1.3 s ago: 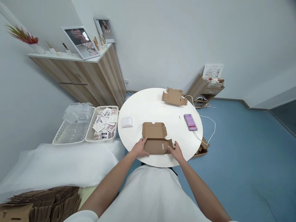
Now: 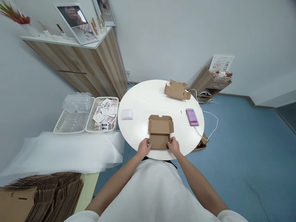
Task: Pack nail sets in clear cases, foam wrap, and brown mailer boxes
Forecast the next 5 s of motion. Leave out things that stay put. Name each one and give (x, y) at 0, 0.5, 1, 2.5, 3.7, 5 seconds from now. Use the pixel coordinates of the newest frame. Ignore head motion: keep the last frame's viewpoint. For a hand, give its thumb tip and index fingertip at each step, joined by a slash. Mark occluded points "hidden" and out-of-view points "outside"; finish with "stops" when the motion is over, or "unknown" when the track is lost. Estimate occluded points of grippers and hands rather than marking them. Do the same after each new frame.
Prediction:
brown cardboard mailer box: (160, 133) (166, 128) (169, 124) stops
white foam-wrapped packet: (127, 114) (127, 114) (127, 114) (128, 116) (171, 130) (170, 131)
left hand: (151, 145)/(150, 139) (157, 139)/(156, 136) (162, 136)/(159, 131) (125, 118)/(124, 116) (167, 131)/(166, 128) (153, 114)/(158, 118)
right hand: (170, 143)/(170, 142) (175, 138)/(176, 136) (179, 135)/(178, 130) (132, 117)/(133, 116) (176, 132)/(175, 130) (182, 112)/(176, 117)

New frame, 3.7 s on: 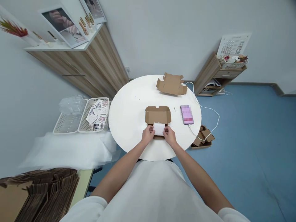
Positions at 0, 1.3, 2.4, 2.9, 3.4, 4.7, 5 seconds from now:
brown cardboard mailer box: (158, 120) (156, 122) (157, 131) (155, 130) (154, 132) (148, 131) (148, 131)
left hand: (154, 131)/(154, 128) (138, 114)/(145, 117) (148, 133)/(146, 128) (146, 132)/(146, 128) (143, 135)/(142, 131) (139, 130)/(140, 126) (139, 130)/(139, 127)
right hand: (164, 132)/(164, 130) (171, 110)/(165, 115) (168, 132)/(167, 129) (165, 136)/(166, 131) (162, 138)/(165, 135) (158, 129)/(159, 135) (158, 129)/(159, 134)

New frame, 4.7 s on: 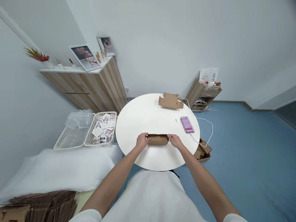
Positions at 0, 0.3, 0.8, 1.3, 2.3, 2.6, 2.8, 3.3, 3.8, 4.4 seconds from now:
brown cardboard mailer box: (158, 139) (157, 139) (157, 140) (157, 141) (162, 147) (163, 147) (167, 146) (225, 154) (230, 141) hidden
left hand: (150, 139)/(149, 135) (149, 139)/(149, 136) (149, 137)/(149, 136) (148, 140)/(148, 139) (155, 151)/(153, 146) (155, 151)/(153, 144) (160, 151)/(158, 143) (216, 156)/(212, 147) (226, 152)/(222, 143) (182, 154)/(177, 149)
right hand: (168, 135)/(169, 142) (168, 135)/(169, 141) (168, 137)/(166, 137) (167, 140)/(167, 139) (172, 151)/(174, 147) (171, 150)/(172, 145) (176, 150)/(177, 145) (232, 163)/(234, 160) (235, 159)/(233, 159) (197, 152)/(194, 150)

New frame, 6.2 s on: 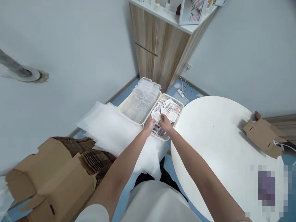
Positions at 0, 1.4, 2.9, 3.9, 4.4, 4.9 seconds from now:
card of press-on nails: (157, 117) (243, 200) (207, 170) (181, 145) (181, 141) (181, 140)
left hand: (156, 121)/(157, 115) (249, 200)/(243, 197) (202, 177)/(206, 161) (178, 151)/(178, 139) (176, 148)/(178, 136) (176, 147)/(177, 136)
right hand: (159, 124)/(160, 114) (264, 215)/(253, 200) (212, 182)/(217, 167) (184, 153)/(187, 144) stops

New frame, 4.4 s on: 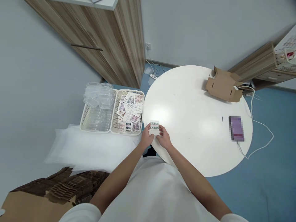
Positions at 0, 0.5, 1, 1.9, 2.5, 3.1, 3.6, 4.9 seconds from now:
clear plastic case: hidden hidden hidden hidden hidden hidden (89, 98) (171, 190)
left hand: (152, 135)/(150, 124) (151, 135)/(149, 124) (152, 135)/(149, 125) (147, 170)/(146, 162) (110, 172)/(109, 164) (73, 100)/(78, 97) (73, 95)/(81, 93) (170, 183)/(163, 159)
right hand: (159, 137)/(160, 125) (158, 137)/(159, 126) (159, 137)/(161, 126) (163, 163)/(159, 158) (128, 163)/(128, 156) (101, 103)/(100, 94) (97, 101)/(96, 92) (178, 188)/(174, 179)

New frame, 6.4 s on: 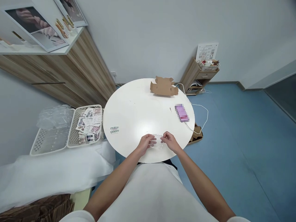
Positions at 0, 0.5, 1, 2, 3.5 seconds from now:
clear plastic case: (157, 141) (157, 136) (158, 136) (158, 141) (157, 135)
left hand: (155, 137)/(155, 138) (154, 131)/(155, 134) (158, 145)/(157, 129) (159, 150)/(157, 134) (153, 144)/(152, 140)
right hand: (162, 138)/(165, 139) (162, 144)/(161, 138) (164, 144)/(164, 138) (163, 149)/(161, 142) (166, 133)/(164, 131)

